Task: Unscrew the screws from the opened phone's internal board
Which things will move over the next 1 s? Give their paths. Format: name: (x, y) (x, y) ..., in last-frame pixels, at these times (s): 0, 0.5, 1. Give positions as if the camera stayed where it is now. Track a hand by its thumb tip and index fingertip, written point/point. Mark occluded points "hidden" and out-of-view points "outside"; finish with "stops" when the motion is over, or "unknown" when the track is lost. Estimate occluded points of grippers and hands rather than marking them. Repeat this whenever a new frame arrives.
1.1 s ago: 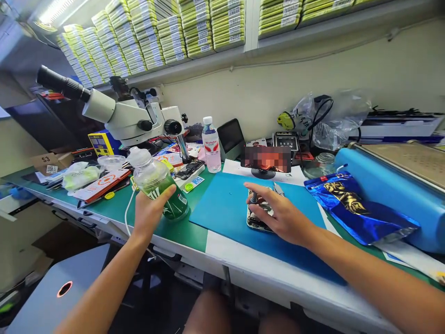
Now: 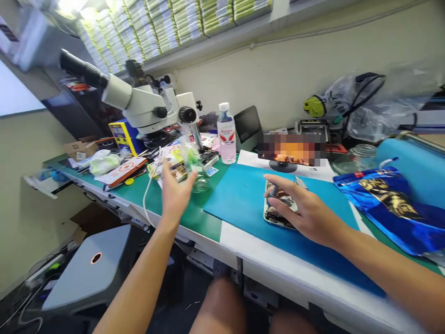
green plastic drink bottle: (191, 167) (204, 166) (198, 169)
left hand: (190, 169)/(175, 158) (208, 161)/(200, 155) (204, 175)/(199, 169)

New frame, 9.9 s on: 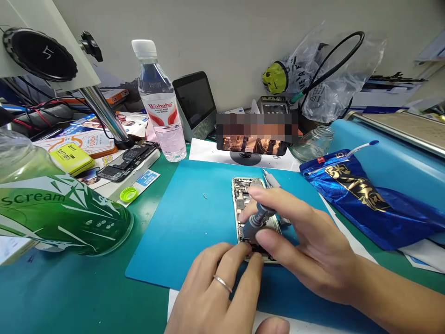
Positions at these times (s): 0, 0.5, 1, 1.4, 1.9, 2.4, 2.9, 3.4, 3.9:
gray precision screwdriver: (258, 220) (255, 222) (258, 219) (256, 223) (269, 212) (297, 174) (286, 186) (300, 178) (318, 163)
left hand: (288, 323)/(263, 258) (266, 303)/(254, 239) (270, 300)/(253, 244) (265, 294)/(254, 241) (274, 300)/(252, 243) (259, 295)/(262, 252) (252, 296)/(264, 251) (259, 299)/(264, 251) (252, 295)/(264, 250)
right hand: (255, 227)/(239, 192) (254, 231)/(239, 206) (249, 228)/(240, 196) (252, 230)/(241, 200) (258, 219)/(267, 179) (294, 160)/(303, 131) (279, 178)/(286, 144) (287, 157)/(279, 144) (303, 165)/(297, 167)

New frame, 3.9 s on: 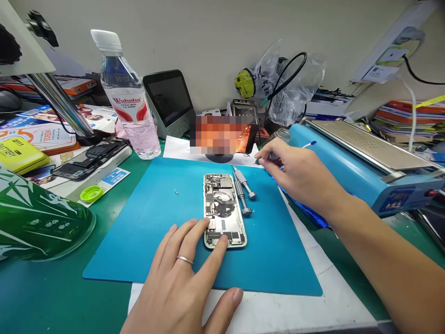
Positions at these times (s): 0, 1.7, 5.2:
gray precision screwdriver: (273, 159) (267, 170) (252, 198)
right hand: (262, 160)/(258, 162) (281, 145)/(263, 163) (237, 210)/(246, 170)

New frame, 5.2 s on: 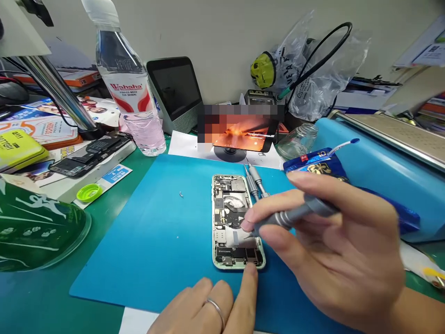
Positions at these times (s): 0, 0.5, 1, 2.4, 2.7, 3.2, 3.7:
gray precision screwdriver: (285, 218) (278, 230) (273, 231) (264, 227) (276, 217) (276, 215) (262, 218)
right hand: (257, 228)/(282, 178) (255, 243)/(271, 187) (250, 238)/(271, 192) (245, 246)/(231, 209) (252, 239)/(243, 204) (252, 230)/(265, 184) (247, 229)/(253, 188)

